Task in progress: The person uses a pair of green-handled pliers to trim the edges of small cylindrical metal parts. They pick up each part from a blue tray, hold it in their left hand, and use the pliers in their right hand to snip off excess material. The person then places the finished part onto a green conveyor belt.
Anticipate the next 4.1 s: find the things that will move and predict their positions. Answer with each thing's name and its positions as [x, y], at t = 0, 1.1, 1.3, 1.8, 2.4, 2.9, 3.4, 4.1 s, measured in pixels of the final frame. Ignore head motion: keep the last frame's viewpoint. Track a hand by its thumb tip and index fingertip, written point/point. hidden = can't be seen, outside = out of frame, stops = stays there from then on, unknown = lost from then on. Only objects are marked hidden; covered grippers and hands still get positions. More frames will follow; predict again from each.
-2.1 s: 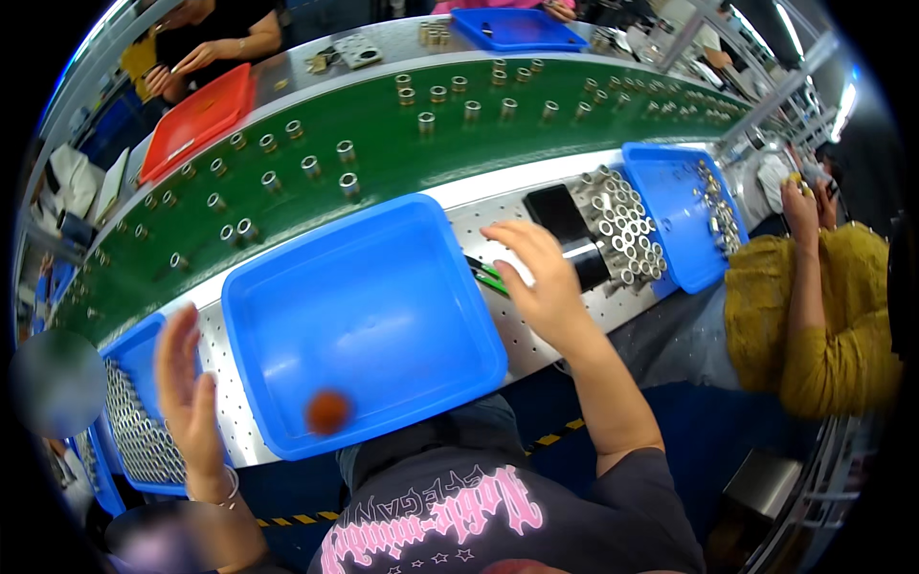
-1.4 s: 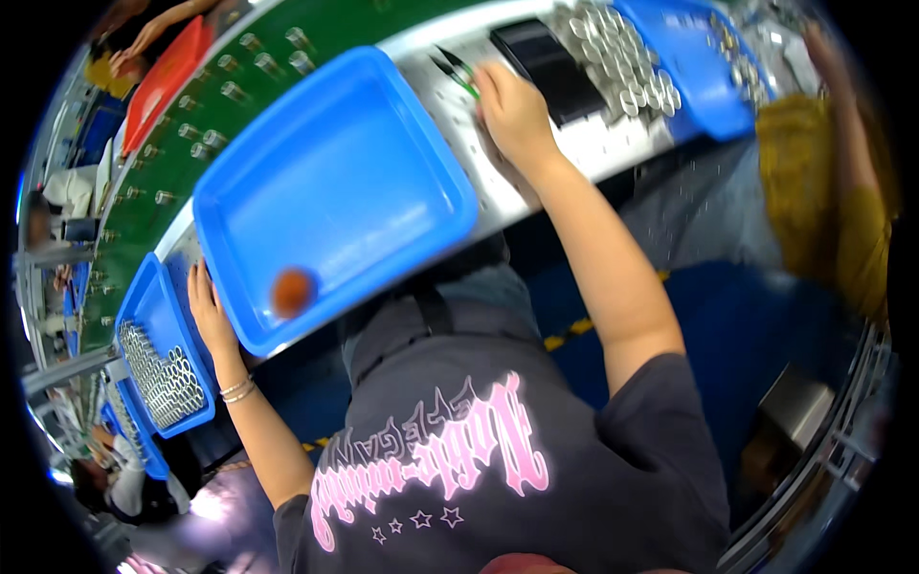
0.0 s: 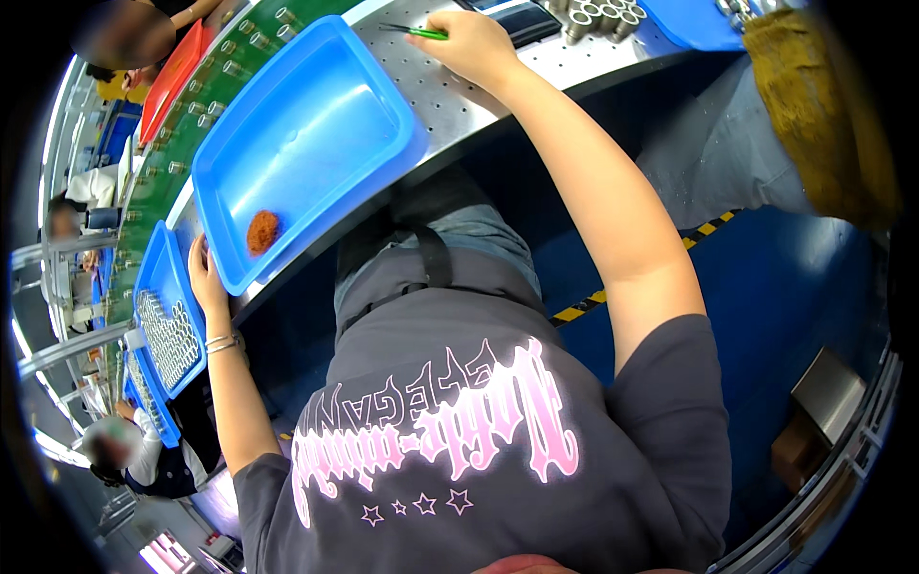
green-handled snips: [418, 32] [498, 241] [494, 217] [527, 220] [471, 233] [532, 232] [511, 21] [504, 11]
left hand: [209, 248]/[203, 234] [364, 276]/[360, 250] [369, 256]/[363, 236] [349, 290]/[348, 273] [323, 293]/[351, 280] [282, 310]/[314, 284] [167, 176]/[173, 161] [190, 182]/[197, 171]
right hand: [409, 38]/[437, 41] [471, 252]/[484, 249] [468, 224]/[479, 217] [497, 232]/[508, 229] [439, 249]/[439, 244] [511, 261]/[499, 264] [496, 32]/outside [495, 31]/outside

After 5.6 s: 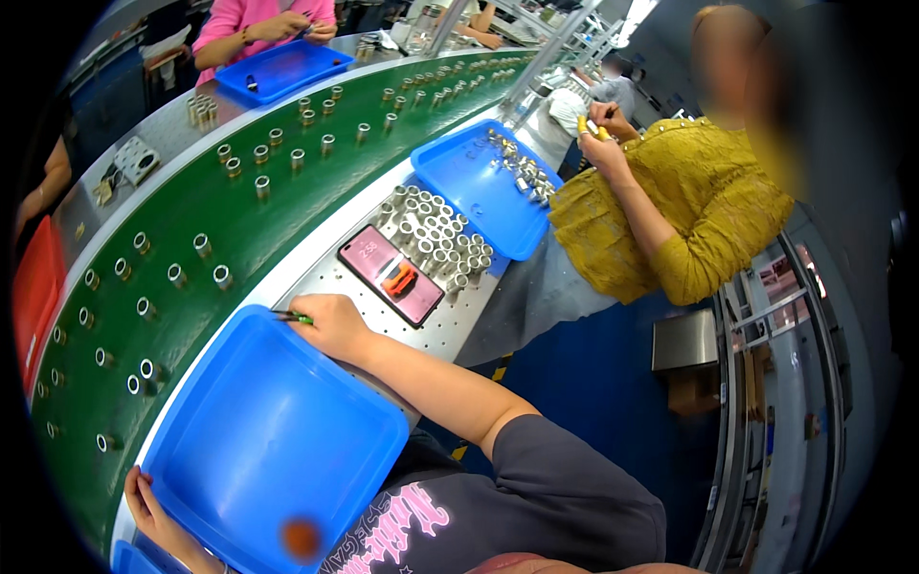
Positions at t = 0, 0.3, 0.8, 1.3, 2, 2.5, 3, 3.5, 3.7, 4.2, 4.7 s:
green-handled snips: [293, 317] [299, 315] [315, 293] [224, 288] [196, 493] [178, 446] [202, 437] [183, 418] [187, 426] [161, 445] [161, 435]
small cylindrical metal part: [223, 277] [223, 277] [223, 277] [212, 309] [184, 398] [172, 471] [171, 464] [189, 470] [194, 472] [169, 474] [199, 473]
left hand: [138, 480]/[135, 465] [140, 475]/[137, 463] [147, 471]/[144, 461] [171, 474]/[161, 458] [197, 482]/[166, 454] [175, 490]/[162, 451] [168, 484]/[158, 446] [193, 488]/[171, 451] [199, 491]/[171, 453] [177, 494]/[157, 457] [210, 489]/[177, 452]
right hand: [291, 323]/[298, 318] [297, 321]/[298, 313] [293, 300]/[290, 292] [218, 308]/[218, 300] [195, 484]/[175, 488] [176, 478]/[178, 477] [196, 467]/[199, 463] [186, 450]/[177, 434] [184, 454]/[184, 440] [161, 474]/[167, 469] [160, 465]/[167, 466]

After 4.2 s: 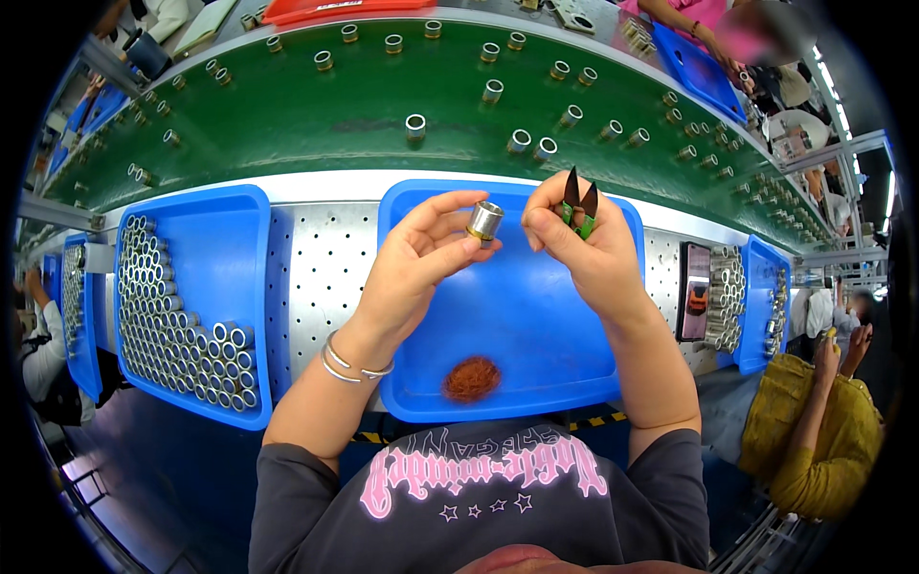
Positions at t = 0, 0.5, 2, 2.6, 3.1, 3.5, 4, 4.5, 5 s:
green-handled snips: [577, 207] [589, 203] [697, 280] [564, 307] [562, 317] [565, 318] [562, 320] [577, 313] [576, 327]
small cylindrical metal part: [484, 221] [508, 253] [529, 305] [515, 288] [521, 298] [522, 301] [525, 302] [523, 302] [525, 314]
left hand: [477, 242]/[481, 198] [502, 274]/[507, 218] [527, 325]/[525, 279] [514, 306]/[502, 259] [523, 319]/[511, 270] [524, 319]/[513, 273] [524, 321]/[515, 271] [514, 315]/[512, 274] [528, 332]/[529, 287]
right hand: [531, 218]/[531, 221] [546, 212]/[537, 220] [655, 282]/[637, 277] [555, 315]/[557, 293] [557, 318]/[557, 306] [556, 321]/[555, 308] [553, 324]/[555, 307] [558, 319]/[557, 300] [563, 326]/[564, 311]

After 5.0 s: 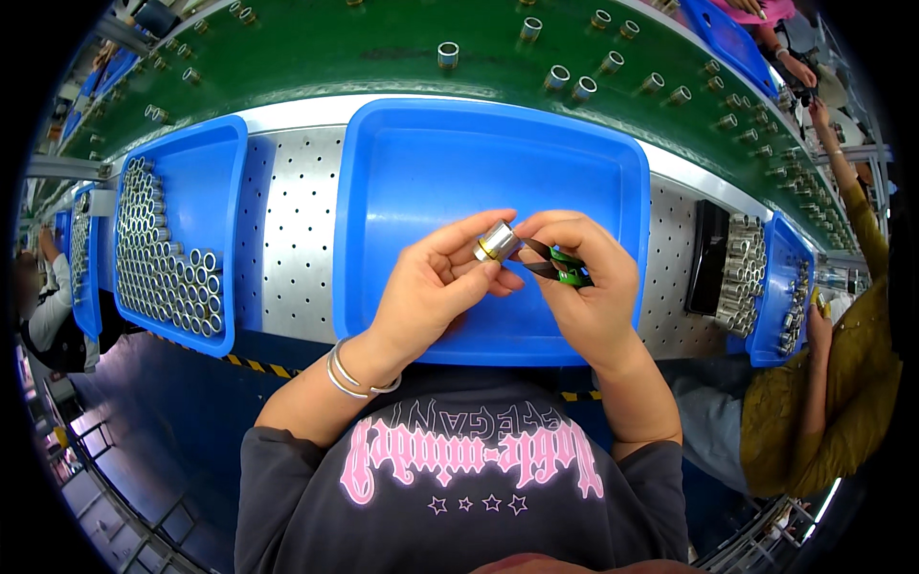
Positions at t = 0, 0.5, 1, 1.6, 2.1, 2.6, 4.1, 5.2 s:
green-handled snips: [554, 264] [595, 259] [539, 261] [535, 263] [548, 249] [625, 63] [588, 257] [551, 263]
small cylindrical metal part: [495, 243] [500, 247] [483, 229] [486, 231] [508, 255] [611, 63] [620, 81] [620, 81]
small cylindrical metal part: [583, 89] [583, 89] [583, 89] [583, 89] [583, 89] [583, 89] [491, 252] [496, 262]
left hand: [497, 264]/[506, 214] [496, 267]/[510, 217] [489, 262]/[483, 200] [488, 265]/[483, 203] [503, 293]/[507, 230] [484, 277]/[501, 259] [489, 269]/[491, 218] [484, 281]/[493, 216]
right hand: [541, 263]/[538, 241] [562, 256]/[572, 225] [523, 267]/[530, 248] [521, 267]/[527, 248] [517, 261]/[513, 254] [612, 63]/[614, 66] [538, 271]/[539, 268] [518, 273]/[518, 254]

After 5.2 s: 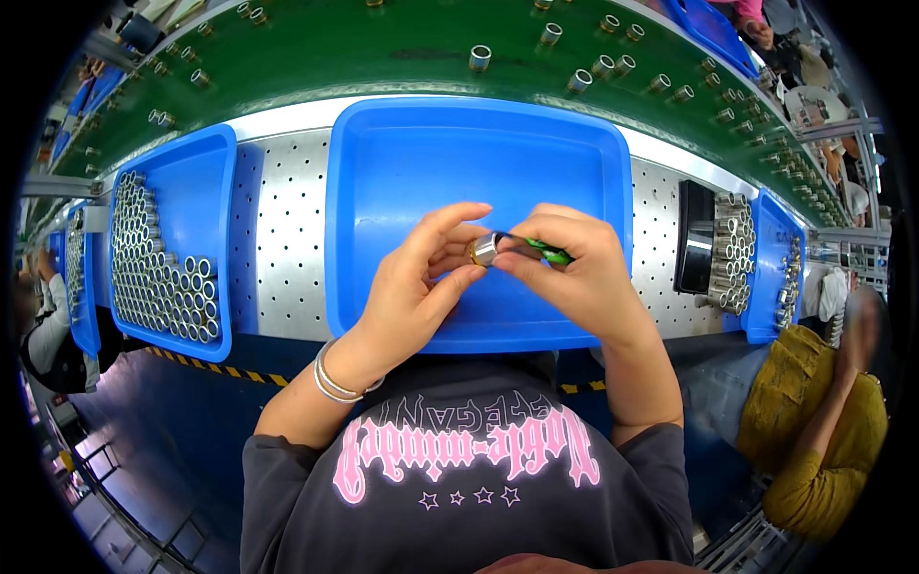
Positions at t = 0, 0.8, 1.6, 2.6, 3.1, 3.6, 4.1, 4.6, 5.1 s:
green-handled snips: [540, 250] [597, 219] [581, 153] [691, 216] [529, 232] [514, 244] [518, 247] [512, 248] [533, 235]
small cylindrical metal part: [484, 250] [477, 236] [494, 251] [472, 233] [456, 212] [462, 222] [465, 224] stops
left hand: [476, 271]/[480, 208] [464, 253]/[470, 208] [483, 273]/[479, 204] [465, 256]/[467, 205] [446, 231]/[443, 184] [458, 246]/[449, 193] [460, 248]/[454, 196] [459, 245]/[457, 196] [453, 236]/[463, 194]
right hand: [508, 261]/[507, 242] [543, 240]/[536, 240] [545, 161]/[530, 173] [650, 227]/[617, 227] [513, 239]/[512, 211] [502, 248]/[503, 230] [505, 251]/[507, 233] [499, 252]/[497, 231] [505, 239]/[505, 218]

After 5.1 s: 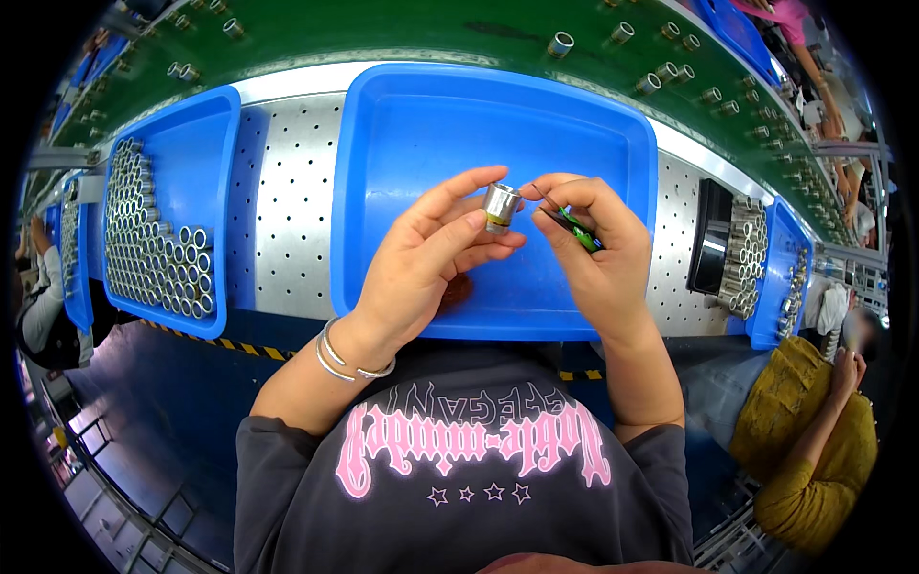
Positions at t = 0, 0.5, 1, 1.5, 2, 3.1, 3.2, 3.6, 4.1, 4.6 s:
green-handled snips: [572, 224] [552, 239] [603, 224] [547, 239] [549, 241] [595, 24] [646, 54] [671, 91] [585, 236] [608, 241]
small cylindrical metal part: [500, 205] [495, 218] [497, 222] [488, 207] [492, 209] [586, 52] [597, 54] stops
small cylindrical metal part: [649, 85] [649, 85] [649, 85] [649, 85] [649, 85] [649, 85] [655, 85] [670, 85] [526, 241] [515, 228]
left hand: [488, 217]/[497, 173] [495, 243]/[506, 187] [496, 243]/[510, 187] [494, 236]/[488, 169] [499, 242]/[494, 172] [471, 239]/[480, 195] [472, 243]/[482, 199] [491, 245]/[503, 209] [517, 268]/[526, 206] [501, 240]/[506, 191]
right hand: [541, 225]/[544, 203] [545, 238]/[541, 214] [565, 226]/[578, 189] [532, 246]/[538, 223] [534, 246]/[540, 225] [580, 19]/[582, 18] [643, 49]/[642, 45] [658, 90]/[663, 85] [542, 242]/[540, 218] [554, 257]/[554, 254]

